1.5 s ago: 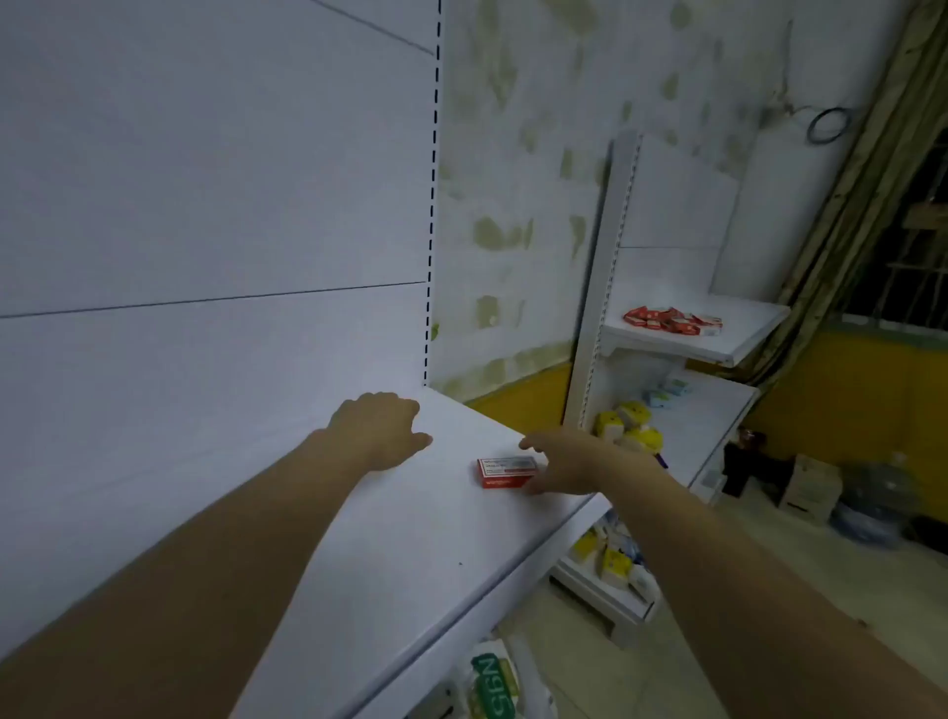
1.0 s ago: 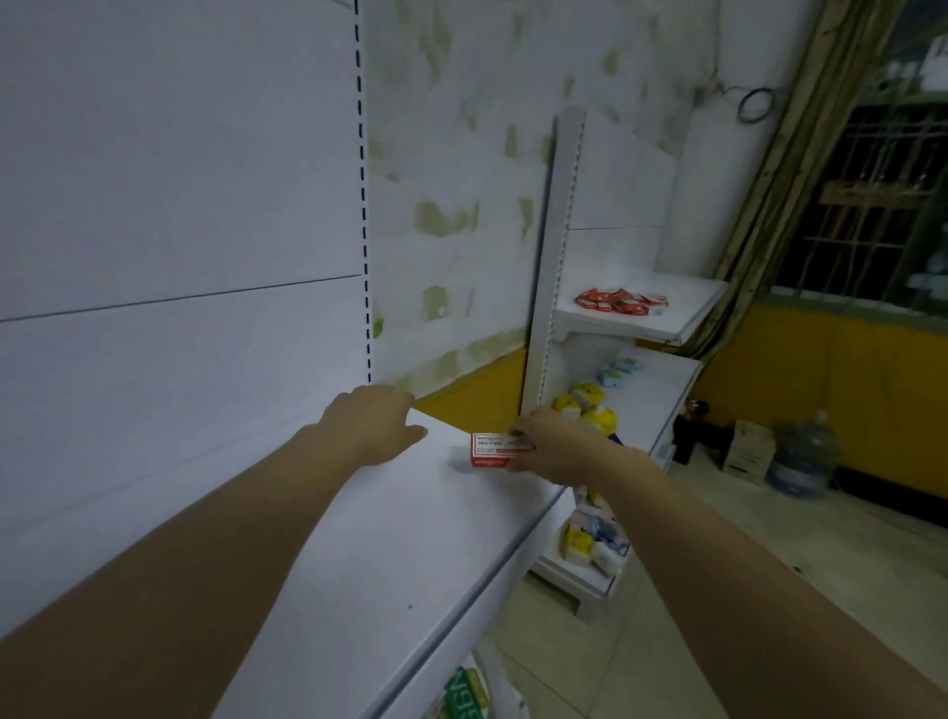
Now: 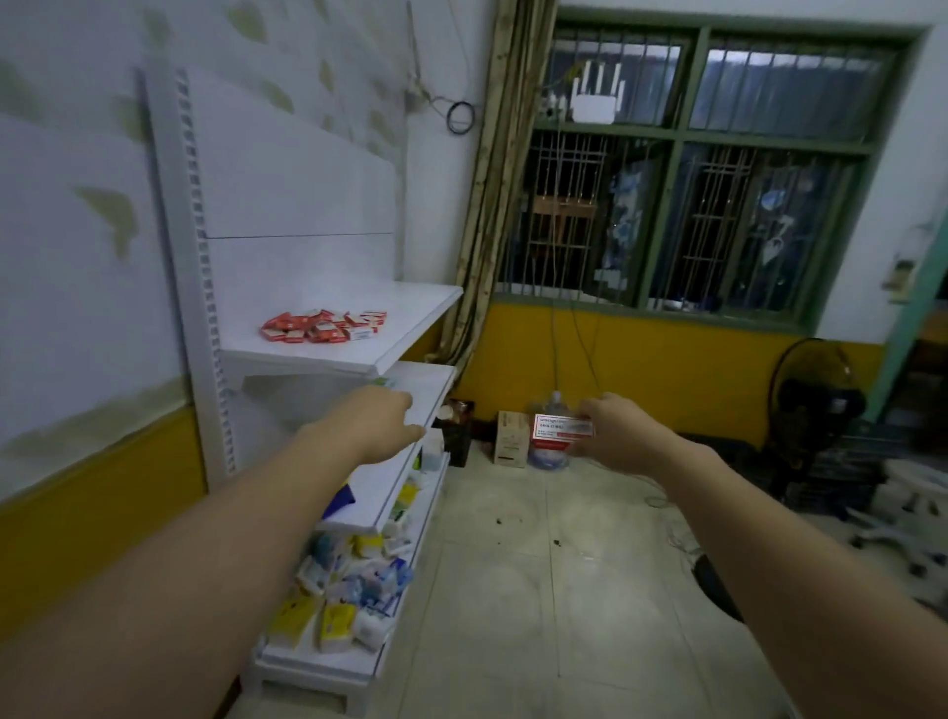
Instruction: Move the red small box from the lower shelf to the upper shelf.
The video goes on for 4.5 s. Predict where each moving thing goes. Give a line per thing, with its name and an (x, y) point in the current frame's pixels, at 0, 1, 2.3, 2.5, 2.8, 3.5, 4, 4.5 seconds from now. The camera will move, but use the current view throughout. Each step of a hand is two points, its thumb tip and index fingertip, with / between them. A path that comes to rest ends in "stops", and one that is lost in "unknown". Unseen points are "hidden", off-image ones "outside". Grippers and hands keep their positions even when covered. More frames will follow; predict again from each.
small red and white box: (560, 431) (578, 341) (517, 285) (503, 283) (483, 277) (432, 278) (393, 279) (368, 275)
left hand: (426, 423)/(407, 400) (512, 331)/(501, 325) (481, 283)/(470, 280) (472, 283)/(461, 279) (458, 278)/(446, 276) (423, 279)/(409, 277) (388, 280)/(373, 278) (369, 281)/(355, 267)
right hand: (564, 447)/(567, 423) (579, 344)/(583, 336) (518, 287)/(519, 282) (505, 284)/(504, 280) (486, 279)/(483, 274) (438, 280)/(429, 275) (399, 280)/(389, 274) (372, 279)/(364, 270)

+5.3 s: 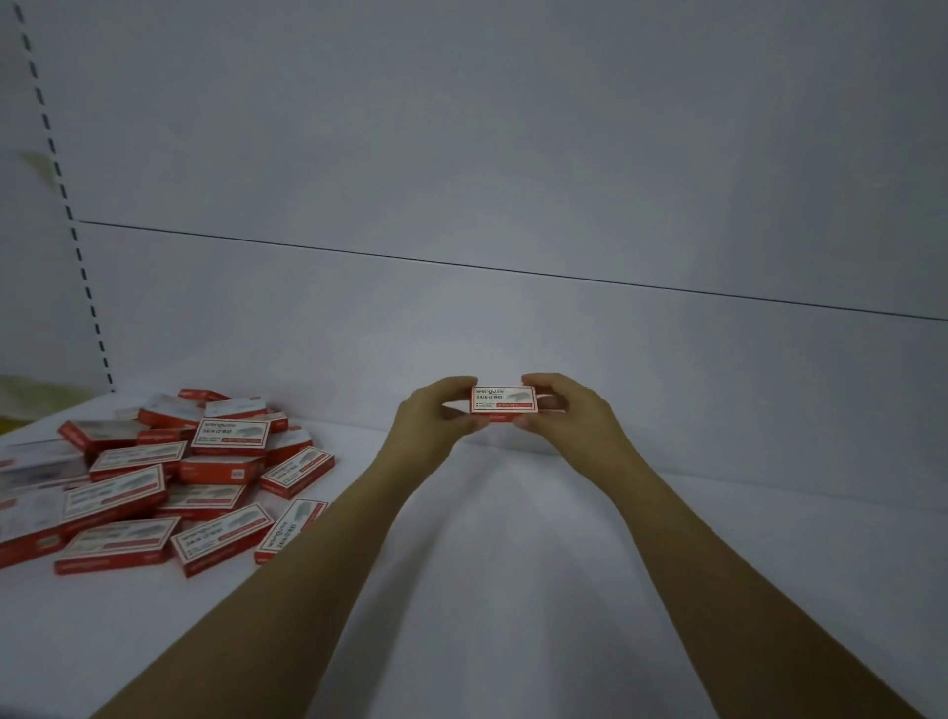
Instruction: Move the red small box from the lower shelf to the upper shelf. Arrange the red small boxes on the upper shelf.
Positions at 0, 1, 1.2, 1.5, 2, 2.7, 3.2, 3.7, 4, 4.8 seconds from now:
small red and white box: (504, 402) (498, 408) (485, 417) (490, 414) (503, 419) (488, 429) (484, 449) stops
left hand: (484, 416)/(474, 377) (487, 439)/(489, 407) (486, 450)/(496, 415) (488, 445)/(481, 406) (501, 433)/(495, 391) (471, 443)/(460, 401) (402, 436)/(421, 423) (347, 424)/(352, 412) (272, 429)/(274, 419) (177, 471)/(191, 455)
right hand: (517, 417)/(521, 377) (498, 413)/(508, 375) (470, 440)/(475, 393) (483, 430)/(493, 387) (508, 446)/(519, 412) (501, 447)/(507, 408) (497, 456)/(506, 443) (487, 449)/(502, 425) (435, 441)/(446, 426) (325, 495)/(312, 468)

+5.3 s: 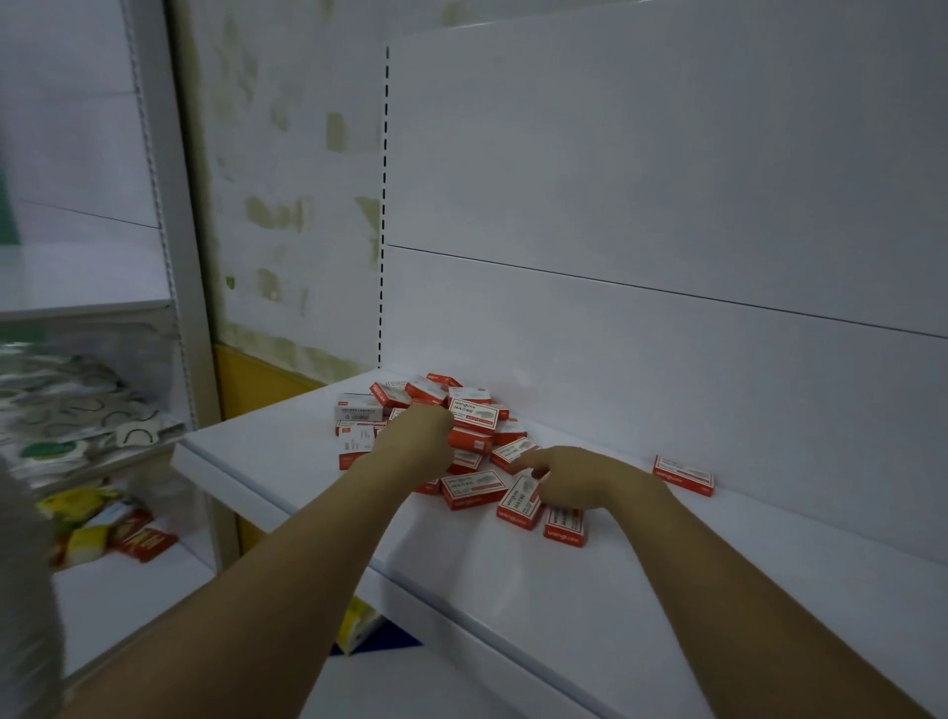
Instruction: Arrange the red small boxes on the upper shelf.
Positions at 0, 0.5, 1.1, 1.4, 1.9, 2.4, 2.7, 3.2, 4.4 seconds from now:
small red and white box: (521, 500) (529, 499) (677, 437) (759, 441) (734, 451) (738, 474) (744, 453) stops
left hand: (450, 443)/(450, 437) (456, 442)/(459, 437) (640, 459)/(646, 423) (716, 447)/(735, 430) (734, 445)/(720, 439) (717, 452)/(717, 478) (720, 489)/(735, 466) (717, 471)/(716, 426) (722, 455)/(717, 416)
right hand: (539, 485)/(506, 460) (544, 501)/(522, 468) (674, 462)/(693, 420) (767, 465)/(776, 418) (760, 455)/(755, 452) (767, 454)/(749, 484) (735, 445)/(747, 419) (753, 468)/(761, 428) (757, 465)/(769, 431)

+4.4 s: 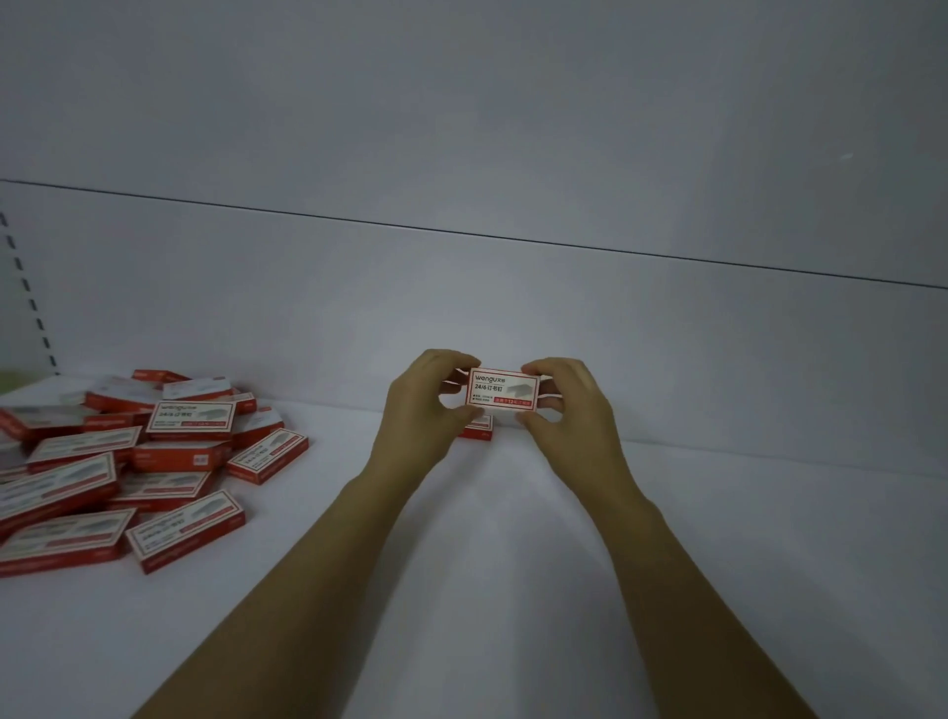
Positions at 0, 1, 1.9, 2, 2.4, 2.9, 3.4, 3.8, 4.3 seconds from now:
small red and white box: (502, 390) (512, 414) (517, 423) (517, 423) (513, 428) (506, 435) stops
small red and white box: (268, 455) (268, 455) (268, 455) (268, 455) (268, 455) (268, 455) (263, 456) (347, 449) (485, 398)
left hand: (485, 402)/(476, 362) (485, 416)/(481, 389) (444, 427)/(435, 421) (442, 425)/(434, 423) (365, 405)/(360, 391) (134, 431)/(131, 426) (64, 452)/(61, 429) (208, 416)/(212, 399) (458, 412)/(456, 386)
right hand: (516, 404)/(522, 367) (527, 433)/(524, 401) (536, 442)/(533, 422) (532, 439)/(530, 420) (485, 419)/(477, 392) (314, 438)/(287, 413) (278, 450)/(239, 432) (348, 459)/(346, 418) (483, 412)/(486, 372)

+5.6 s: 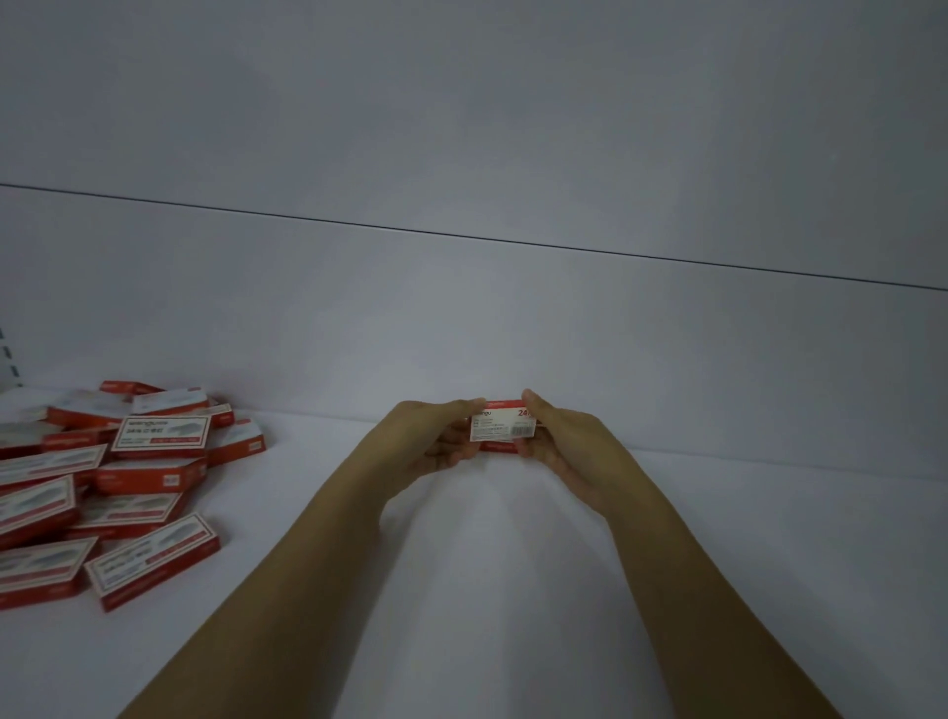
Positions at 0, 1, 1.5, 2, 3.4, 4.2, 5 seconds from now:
small red and white box: (502, 421) (499, 417) (500, 399) (502, 393) (478, 440) (451, 458) (443, 451)
left hand: (484, 406)/(481, 427) (504, 442)/(506, 385) (473, 407)/(475, 376) (484, 412)/(477, 365) (454, 464)/(450, 419) (400, 450)/(400, 422) (311, 445)/(318, 419)
right hand: (522, 395)/(507, 417) (498, 450)/(498, 417) (521, 417)/(520, 380) (524, 410)/(529, 364) (485, 467)/(489, 419) (465, 468)/(469, 436) (456, 454)/(443, 424)

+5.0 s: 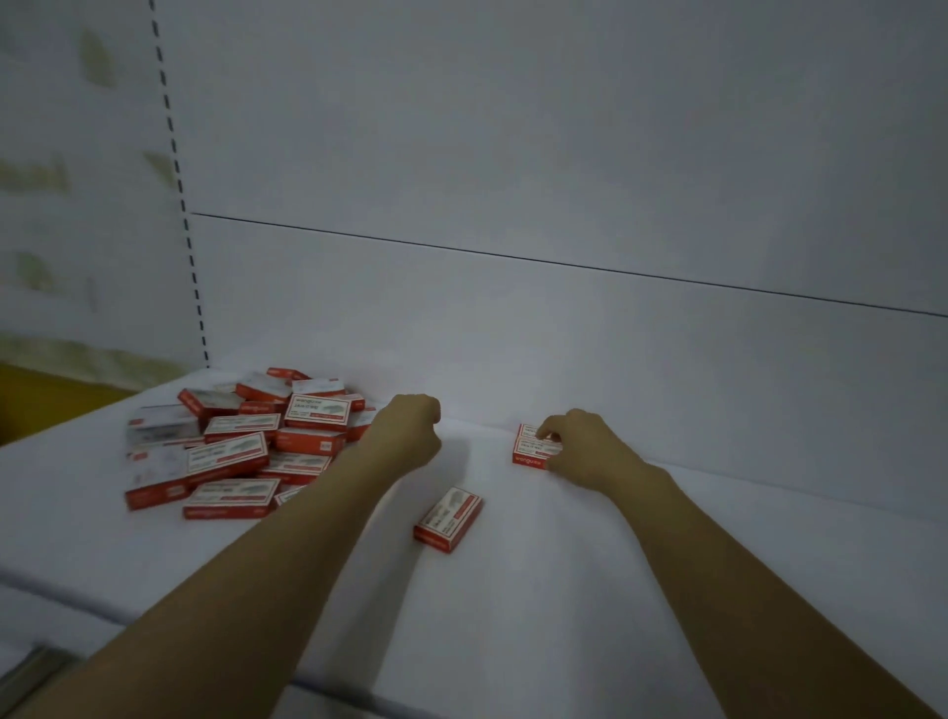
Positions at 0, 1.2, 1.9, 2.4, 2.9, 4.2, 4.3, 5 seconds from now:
small red and white box: (536, 452) hidden hidden hidden hidden hidden hidden (566, 459)
small red and white box: (449, 517) (503, 458) (611, 440) (608, 431) (606, 421) (610, 444) (613, 439) (609, 410)
left hand: (429, 432)/(434, 412) (423, 460)/(436, 421) (575, 445)/(584, 427) (599, 414)/(588, 447) (596, 424)/(599, 445) (613, 456)/(617, 417) (602, 447)/(610, 410) (585, 428)/(582, 380)
right hand: (549, 455)/(537, 428) (517, 476)/(513, 445) (631, 459)/(627, 419) (630, 412)/(613, 429) (630, 413)/(618, 416) (611, 475)/(616, 442) (619, 458)/(630, 429) (635, 426)/(640, 386)

